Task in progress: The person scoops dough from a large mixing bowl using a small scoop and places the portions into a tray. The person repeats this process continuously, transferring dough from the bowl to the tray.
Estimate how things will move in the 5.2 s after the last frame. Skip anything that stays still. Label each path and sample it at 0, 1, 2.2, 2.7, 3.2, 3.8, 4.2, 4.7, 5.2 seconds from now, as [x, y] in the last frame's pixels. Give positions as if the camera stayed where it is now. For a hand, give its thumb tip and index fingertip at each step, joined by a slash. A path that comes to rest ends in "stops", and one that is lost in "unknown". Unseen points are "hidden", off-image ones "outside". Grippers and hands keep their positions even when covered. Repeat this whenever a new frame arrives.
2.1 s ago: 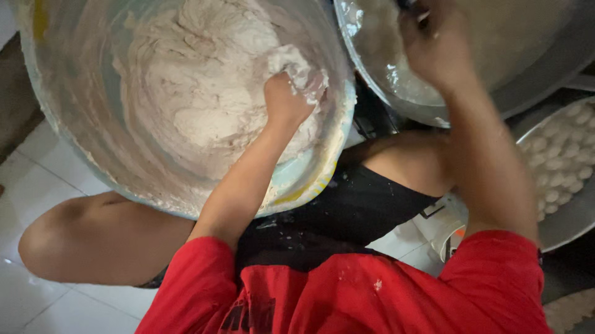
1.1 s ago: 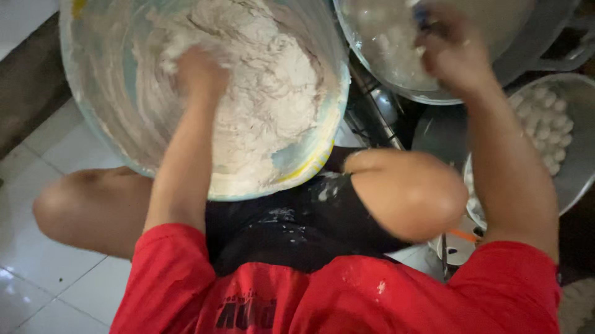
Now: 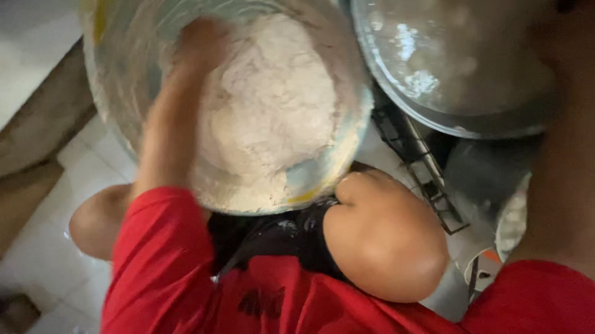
small white scoop with black handle: hidden [388, 123] [373, 123] [548, 57] [384, 120] [503, 75] [534, 69] [386, 123] [430, 89]
right hand: [536, 44]/[546, 22] [400, 148]/[398, 119] [392, 147]/[387, 124] [545, 79]/[551, 57] [397, 141]/[396, 118] [500, 91]/[503, 75] [536, 92]/[544, 74] [401, 148]/[400, 120] [446, 118]/[445, 92]

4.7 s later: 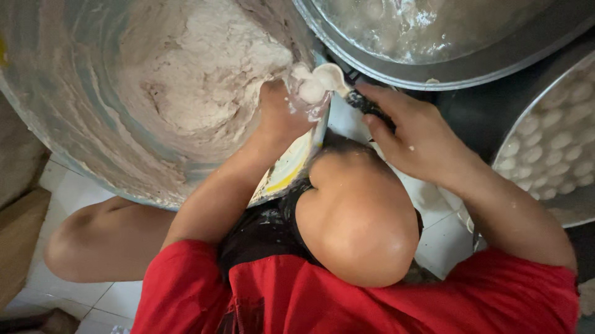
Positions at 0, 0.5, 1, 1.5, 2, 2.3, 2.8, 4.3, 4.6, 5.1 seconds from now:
small white scoop with black handle: [349, 93] [396, 41] [502, 4] [334, 92] [423, 38] [354, 81] [367, 59] [396, 50] outside [438, 38]
mass of pale dough: [206, 67] [226, 79] [206, 72] [194, 71] [204, 68] [197, 77] [224, 75] [224, 72] [223, 71] [210, 80]
left hand: [329, 91]/[315, 85] [258, 22]/[236, 18] [297, 56]/[289, 59] [326, 86]/[317, 73] [303, 63]/[293, 66] [323, 76]/[312, 75] [236, 78]/[193, 56] [201, 57]/[183, 47] [196, 134]/[184, 128] [316, 90]/[307, 86]
right hand: [369, 119]/[363, 86] [418, 72]/[414, 41] [488, 34]/[494, 8] [355, 118]/[348, 83] [429, 70]/[439, 38] [375, 108]/[375, 77] [391, 85]/[382, 58] [417, 79]/[411, 51] [519, 15]/outside [447, 71]/[447, 57]

